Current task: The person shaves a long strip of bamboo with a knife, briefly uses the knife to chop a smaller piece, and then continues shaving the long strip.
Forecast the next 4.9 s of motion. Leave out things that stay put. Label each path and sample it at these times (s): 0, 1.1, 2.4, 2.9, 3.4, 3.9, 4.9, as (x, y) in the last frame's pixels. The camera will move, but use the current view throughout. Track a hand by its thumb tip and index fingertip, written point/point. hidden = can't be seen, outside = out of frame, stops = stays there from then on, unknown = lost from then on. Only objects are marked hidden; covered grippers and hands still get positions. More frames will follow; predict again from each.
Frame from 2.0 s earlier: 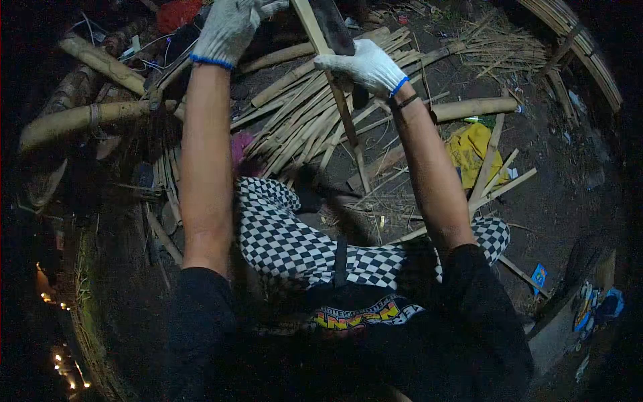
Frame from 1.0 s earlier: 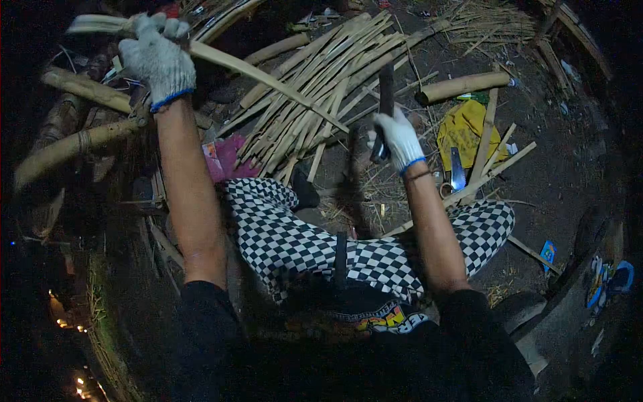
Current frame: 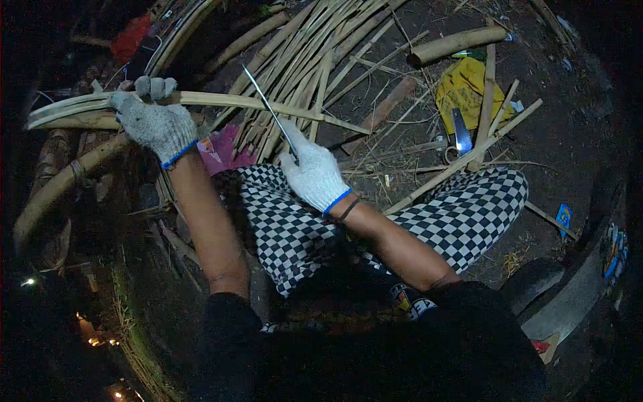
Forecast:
long pointed bamboo strip: (206, 98) (220, 105) (227, 97) (216, 104) (230, 90) (227, 92) (217, 99)
large knife with dark handle: (271, 111) (306, 113) (318, 116) (315, 115) (284, 98) (266, 97) (333, 127)
left hand: (113, 93)/(134, 90) (127, 92)/(151, 101) (125, 86)/(160, 94) (130, 91)/(149, 103) (137, 69)/(161, 84) (133, 68)/(152, 82) (130, 79)/(143, 82)
right hand: (288, 154)/(288, 122) (316, 142)/(322, 140) (326, 137)/(333, 144) (327, 139)/(333, 143) (305, 132)/(313, 132) (301, 128)/(306, 130) (346, 144)/(349, 146)

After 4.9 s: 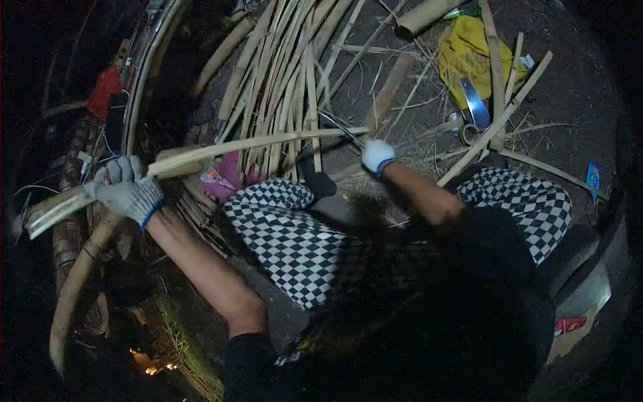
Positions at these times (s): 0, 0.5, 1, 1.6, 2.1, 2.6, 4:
long pointed bamboo strip: (196, 155) (210, 157) (212, 153) (182, 177) (183, 187) (190, 182) (198, 174)
large knife with dark handle: (344, 131) (352, 125) (352, 125) (330, 112) (273, 148) (243, 169) (319, 135)
left hand: (92, 175)/(107, 173) (93, 185)/(114, 180) (85, 190)/(111, 182) (88, 223)/(113, 202) (100, 232)/(122, 215) (93, 241)/(118, 220) (89, 240)/(114, 217)
right hand: (362, 149)/(366, 149) (365, 145)/(368, 146) (374, 146)/(378, 148) (339, 128)/(346, 132) (301, 175)/(308, 173) (304, 184)/(303, 177) (345, 159)/(350, 156)

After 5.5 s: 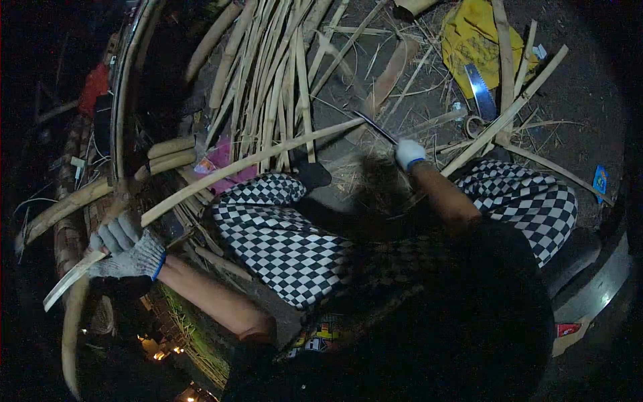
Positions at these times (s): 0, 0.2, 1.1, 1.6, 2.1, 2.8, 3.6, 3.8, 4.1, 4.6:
long pointed bamboo strip: (196, 187) (201, 188) (192, 193) (172, 185) (172, 184) (175, 185) (193, 182) (190, 195) (188, 194) (184, 189)
large knife with dark handle: (379, 129) (370, 132) (373, 122) (212, 150) (234, 156) (317, 129) (341, 130) (338, 128) (334, 119) (368, 120)
left hand: (85, 274)/(105, 254) (88, 288)/(107, 259) (85, 280)/(105, 258) (78, 269)/(101, 235) (85, 258)/(108, 233) (80, 256)/(106, 235) (89, 237)/(117, 225) (85, 280)/(110, 262) (88, 297)/(112, 270) (78, 275)/(103, 262)
right hand: (390, 147)/(394, 144) (371, 143)/(377, 143) (387, 141)/(393, 142) (270, 174)/(277, 166) (284, 176)/(292, 175) (334, 154)/(335, 148) (353, 149)/(358, 148) (353, 145)/(359, 146) (350, 136)/(357, 136) (374, 142)/(379, 141)

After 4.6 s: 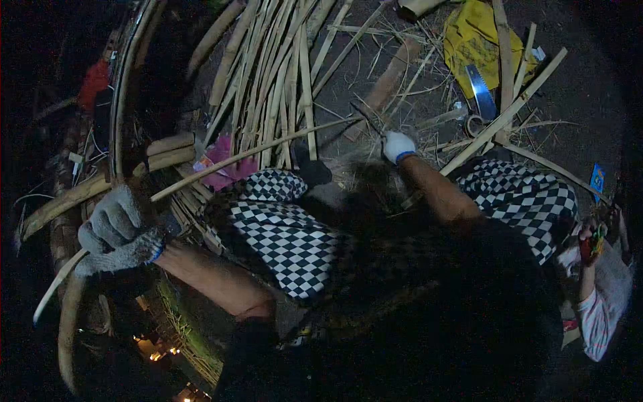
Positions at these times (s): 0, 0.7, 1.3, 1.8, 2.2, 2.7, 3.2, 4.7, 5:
long pointed bamboo strip: (189, 180) (174, 191) (100, 219) (106, 207) (116, 201) (128, 195) (133, 196) (139, 195) (144, 199)
large knife with dark handle: (372, 118) (369, 122) outside outside outside outside outside hidden hidden
short thick bamboo tube: (422, 5) (422, 5) (422, 5) (422, 5) (422, 5) (422, 5) (422, 5) outside outside
left hand: (75, 269)/(102, 256) (86, 273)/(105, 245) (75, 259)/(96, 229) (73, 250)/(95, 224) (73, 250)/(97, 223) (76, 251)/(100, 225) (79, 254)/(102, 229) (84, 254)/(104, 231) (86, 258)/(106, 238)
right hand: (377, 139)/(382, 138) (378, 145)/(384, 144) (455, 13)/(454, 11) unknown

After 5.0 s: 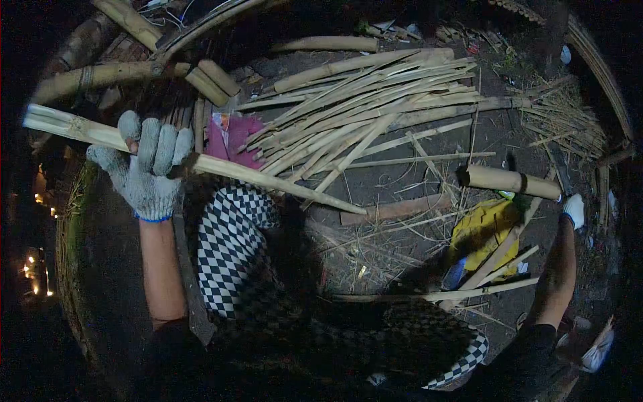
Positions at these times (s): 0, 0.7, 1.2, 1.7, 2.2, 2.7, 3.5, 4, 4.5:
long pointed bamboo strip: (201, 164) (203, 210) (223, 201) (203, 228) (193, 232) (205, 231) (201, 255) (197, 253) (191, 284)
large knife with dark handle: (559, 181) (496, 189) (485, 185) (490, 185) (537, 196) (532, 163) (519, 95) (505, 91) (307, 175)
short thick bamboo tube: (511, 182) (507, 206) stops
left hand: (93, 146)/(130, 151) (102, 211)/(140, 209) (148, 183)/(163, 170) (156, 217)/(168, 196) (159, 218)/(170, 201) (97, 216)/(109, 184) (46, 303)/(52, 230) (54, 285)/(65, 282) unknown
right hand: (574, 195)/(574, 199) (500, 203)/(508, 208) (482, 197)/(490, 202) (485, 197)/(491, 199) (518, 188)/(511, 193) (524, 163)/(531, 170) (509, 113)/(519, 110) (485, 105)/(472, 112) (335, 218)/(341, 211)

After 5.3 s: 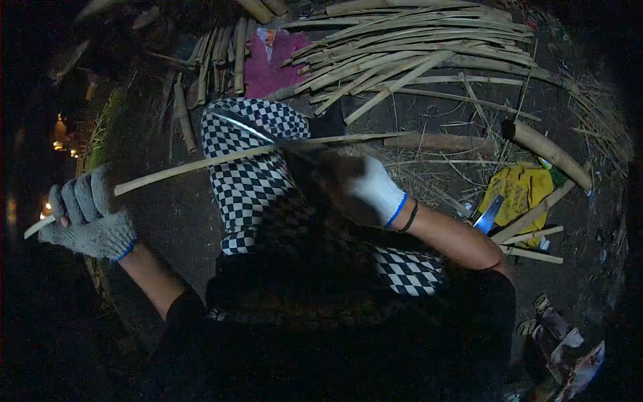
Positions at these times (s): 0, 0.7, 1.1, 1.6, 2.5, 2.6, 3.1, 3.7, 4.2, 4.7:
long pointed bamboo strip: (213, 161) (209, 147) (212, 149) (220, 161) (222, 142) (220, 143) (227, 139) (230, 137) (220, 137) (213, 139)
large knife with dark handle: (273, 139) (305, 121) (303, 122) (296, 145) (331, 131) (318, 135) (318, 130) (357, 129) (406, 145) (434, 176)
left hand: (40, 236)/(64, 223) (32, 229)/(51, 216) (32, 231)/(46, 218) (29, 211)/(46, 197) unknown
right hand: (328, 175)/(330, 166) (345, 160)/(348, 151) (343, 166)/(346, 151) (336, 179)/(335, 166) (356, 180)/(350, 165) (349, 182)/(344, 167) (350, 176)/(349, 164) (374, 155)/(373, 152) (426, 165)/(430, 155) (537, 136)/(511, 130)

